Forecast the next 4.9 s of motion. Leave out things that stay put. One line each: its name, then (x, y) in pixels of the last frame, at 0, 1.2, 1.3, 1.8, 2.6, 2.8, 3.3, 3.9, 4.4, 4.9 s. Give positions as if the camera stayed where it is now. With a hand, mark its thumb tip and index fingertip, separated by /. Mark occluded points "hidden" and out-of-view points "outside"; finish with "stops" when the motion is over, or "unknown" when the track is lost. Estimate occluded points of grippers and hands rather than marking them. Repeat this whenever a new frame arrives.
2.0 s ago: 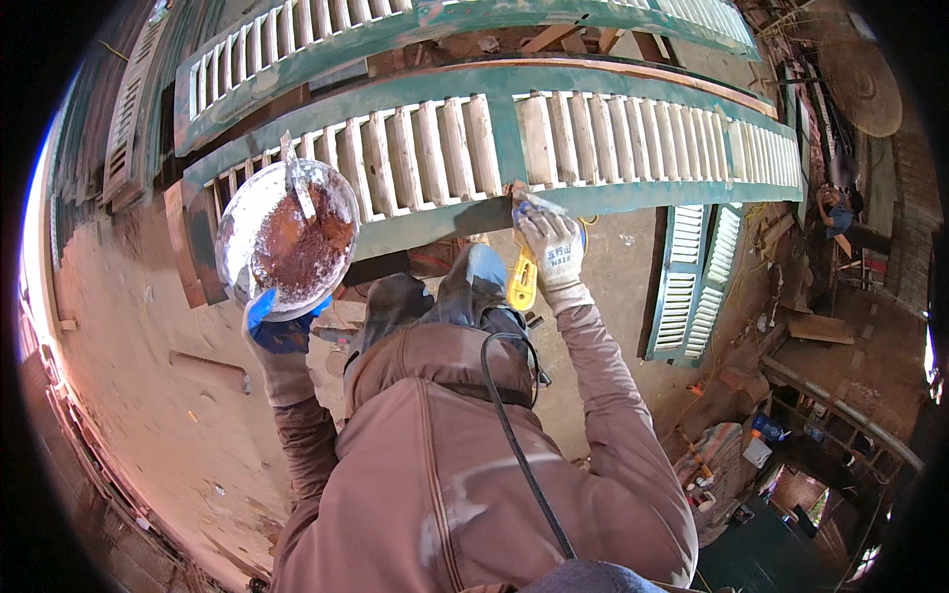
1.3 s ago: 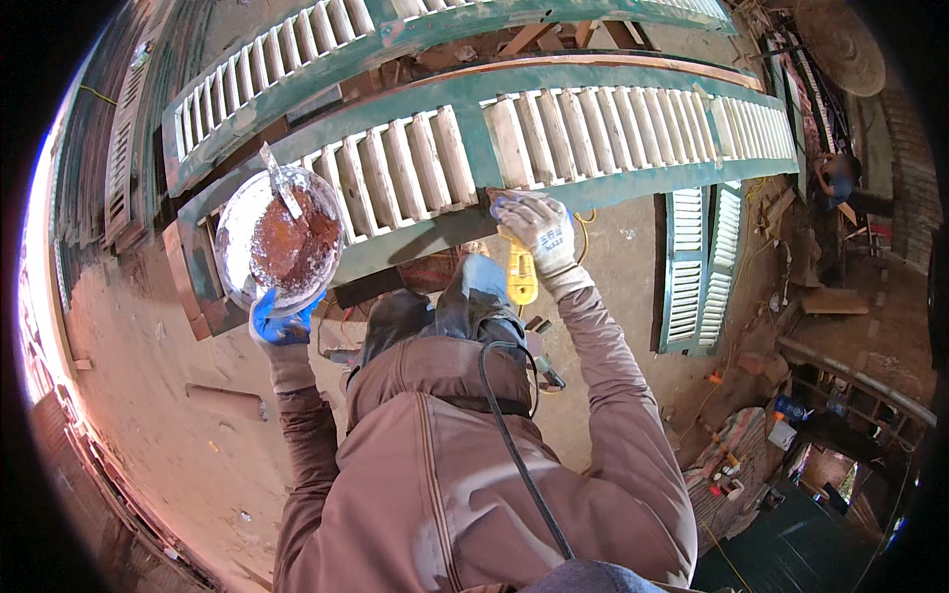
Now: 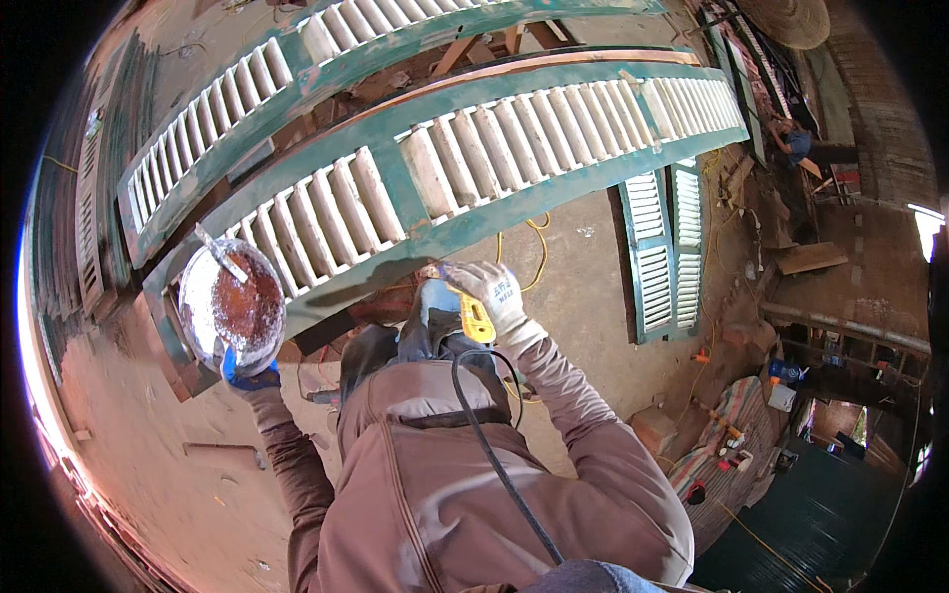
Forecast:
metal bowl of reddish-brown filler: (233, 307) (245, 311) (247, 313) (251, 306) (273, 313) (275, 314) (285, 305) (291, 307) (293, 315) (296, 316)
yellow-handled putty knife: (464, 302) (455, 126) (451, 105) (461, 134) (437, 104) (439, 93) (420, 92) (389, 78) (371, 82) (371, 79)
left hand: (228, 349)/(223, 328) (237, 363)/(238, 344) (238, 364)/(239, 346) (245, 359)/(244, 346) (281, 373)/(269, 360) (278, 371)/(267, 358) (288, 379)/(276, 368) (282, 370)/(274, 360) (289, 375)/(276, 366) (297, 390)/(284, 380)
right hand: (461, 286)/(448, 264) (437, 122)/(413, 112) (433, 118)/(412, 102) (444, 132)/(420, 125) (422, 114)/(407, 133) (426, 103)/(412, 117) (412, 105)/(398, 125) (398, 98)/(381, 105) (380, 103)/(371, 100) (377, 108)/(370, 101)

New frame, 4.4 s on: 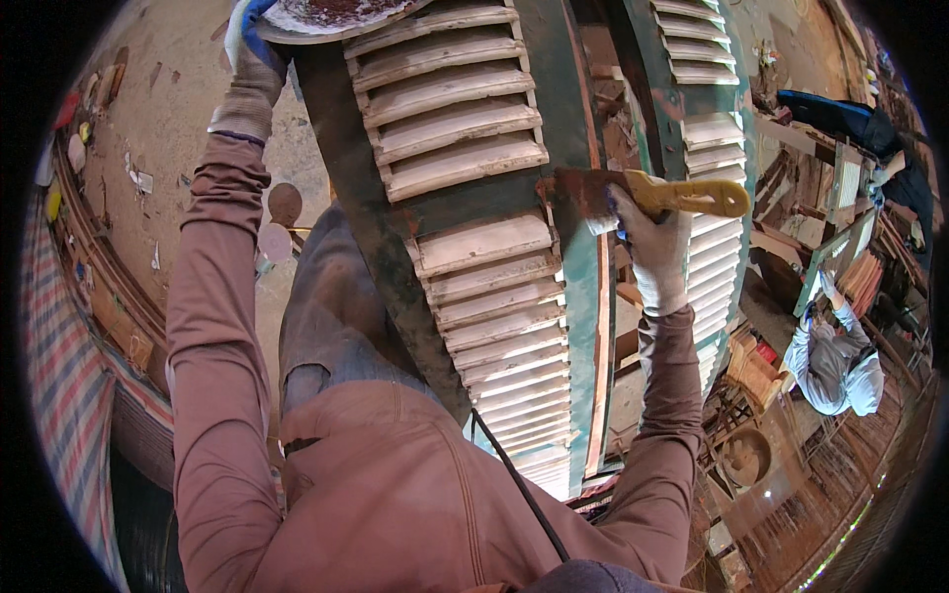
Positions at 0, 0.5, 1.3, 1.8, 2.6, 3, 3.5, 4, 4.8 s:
metal bowl of reddish-brown filler: (338, 12) (338, 15) (343, 15) (359, 2) (421, 8) (417, 15) (397, 39) (387, 41) (390, 42)
yellow-handled putty knife: (645, 194) (650, 197) (610, 285) (672, 216) (528, 130) (649, 191) (606, 254) (613, 245) (636, 228)
left hand: (252, 8)/outside (233, 20)/outside outside (247, 14)/outside (349, 37)/(343, 4) (282, 23)/outside (278, 14)/outside (263, 43)/(276, 17) (269, 38)/(284, 14)
right hand: (611, 197)/(618, 183) (606, 193)/(619, 183) (593, 258)/(586, 236) (644, 208)/(646, 191) (514, 92)/(495, 71) (614, 177)/(607, 149) (600, 237)/(580, 226) (592, 240)/(576, 214) (596, 223)/(606, 201)

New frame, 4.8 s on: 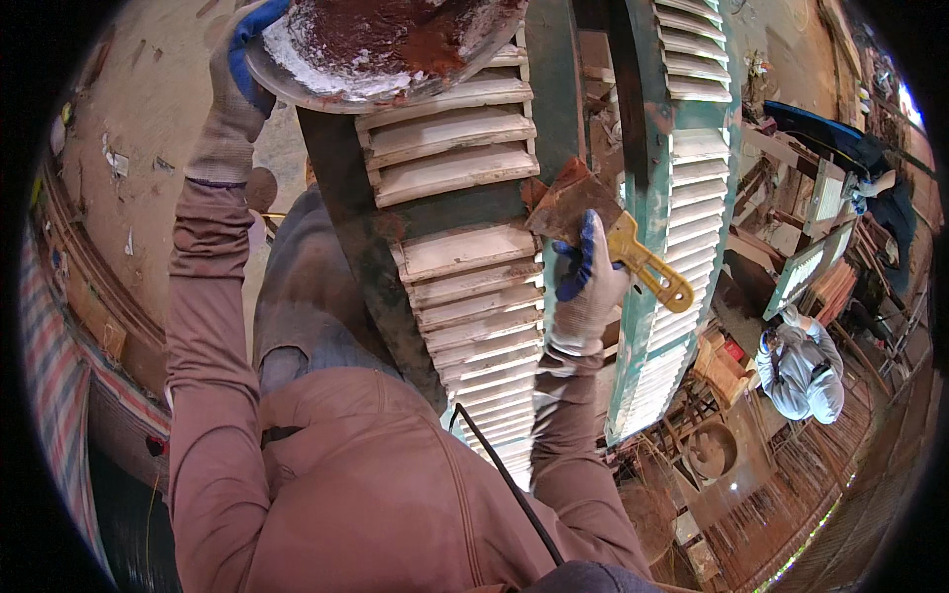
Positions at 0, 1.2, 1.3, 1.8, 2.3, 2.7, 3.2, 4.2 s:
yellow-handled putty knife: (618, 240) (616, 250) (604, 244) (639, 246) (649, 261) (613, 233) (593, 254) (556, 276)
left hand: (259, 24)/outside (266, 22)/outside (264, 22)/outside (254, 22)/outside (261, 18)/outside (219, 90)/(250, 68) (220, 132)/(260, 116) (234, 146)/(267, 131)
right hand: (579, 232)/(590, 211) (596, 238)/(601, 228) (578, 236)/(585, 225) (606, 221)/(618, 216) (620, 237)/(636, 230) (577, 230)/(585, 213) (576, 230)/(581, 204) (549, 248)/(551, 223)

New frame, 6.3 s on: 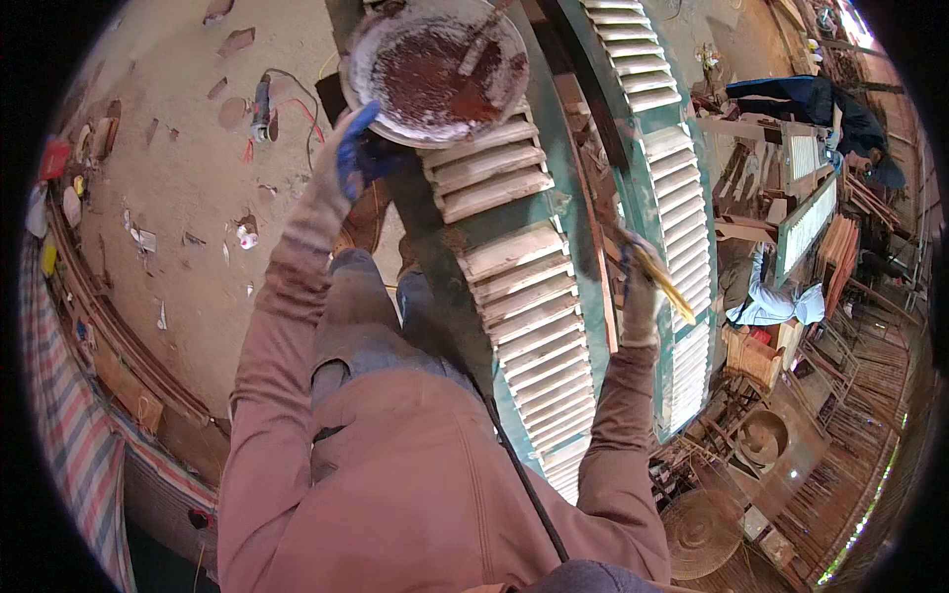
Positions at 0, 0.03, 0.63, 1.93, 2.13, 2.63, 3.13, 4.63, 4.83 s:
metal bowl of reddish-brown filler: (434, 71) (434, 71) (263, 184) outside outside outside outside outside outside
yellow-handled putty knife: (649, 268) (657, 272) (572, 230) outside outside outside outside outside outside
left hand: (348, 117)/(375, 112) (361, 107)/(386, 104) (206, 241)/(216, 228) outside unknown
right hand: (617, 253)/(623, 235) (624, 259)/(633, 241) (533, 224)/(554, 189) outside outside outside outside outside outside

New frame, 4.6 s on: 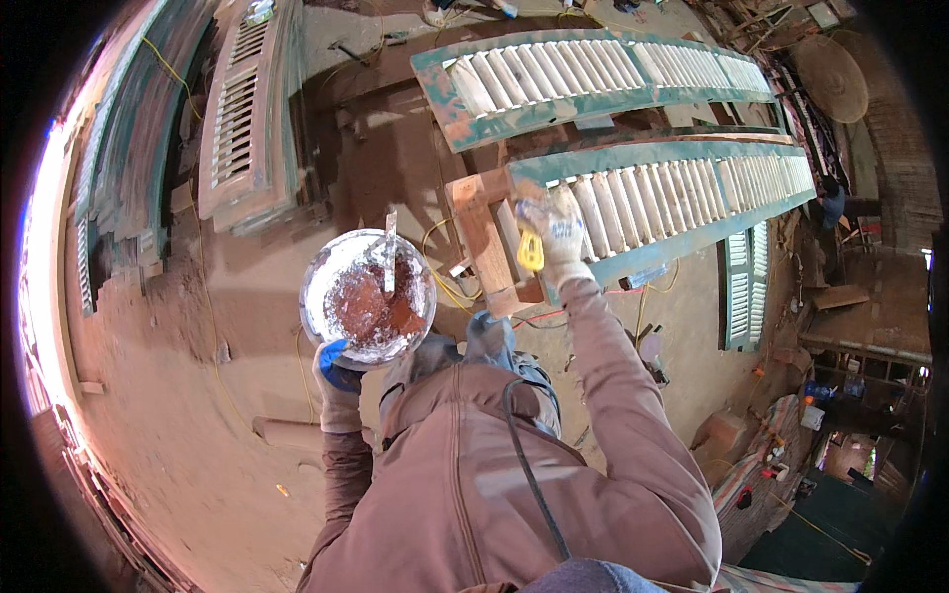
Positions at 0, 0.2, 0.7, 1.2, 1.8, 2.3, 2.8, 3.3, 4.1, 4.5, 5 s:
metal bowl of reddish-brown filler: (368, 299) (366, 299) (364, 294) (384, 278) (466, 273) (604, 272) (570, 286) (336, 354) (261, 251) (342, 66) (405, 7)
yellow-handled putty knife: (529, 234) (540, 213) (522, 219) (581, 383) (646, 343) (706, 340) (710, 327) (665, 290) (508, 167) (384, 100) (377, 50)
left hand: (333, 343)/(342, 337) (333, 342)/(342, 334) (344, 338)/(341, 319) (344, 309)/(354, 284) (423, 315)/(427, 287) (566, 313)/(567, 305) (527, 341)/(531, 332) (324, 414)/(323, 394) (238, 307)/(245, 287) (296, 111)/(303, 106) (355, 22)/(368, 8)
right hand: (529, 216)/(521, 201) (536, 208)/(532, 191) (523, 217)/(521, 205) (567, 374)/(573, 365) (637, 343)/(641, 331) (700, 332)/(698, 323) (712, 318)/(701, 312) (672, 283)/(649, 275) (476, 176)/(485, 157) (394, 86)/(385, 67) (400, 45)/(407, 41)

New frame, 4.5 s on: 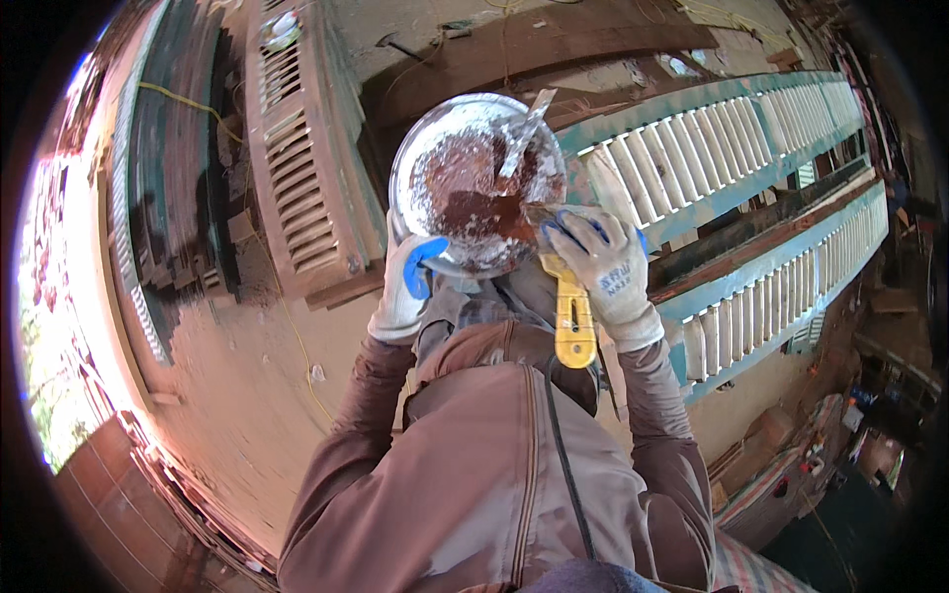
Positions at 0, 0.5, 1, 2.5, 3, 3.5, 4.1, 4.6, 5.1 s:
metal bowl of reddish-brown filler: (477, 185) (542, 82) (501, 62) (499, 38) (492, 37) (471, 37) (527, 17) outside outside
yellow-handled putty knife: (565, 285) (523, 167) (560, 208) (550, 247) (562, 257) (579, 272) (556, 283) (617, 225) (595, 196)
left hand: (432, 257)/(440, 249) (476, 106)/(489, 81) (444, 52)/(456, 49) (451, 18)/(467, 21) (443, 21)/(461, 23) (430, 25)/(444, 28) outside/(505, 3) outside outside
right hand: (571, 257)/(557, 228) (552, 159)/(559, 149) (547, 185)/(566, 179) (564, 250)/(583, 249) (570, 262)/(586, 258) (577, 265)/(595, 266) (570, 262)/(567, 268) (626, 206)/(623, 210) (609, 178)/(608, 187)

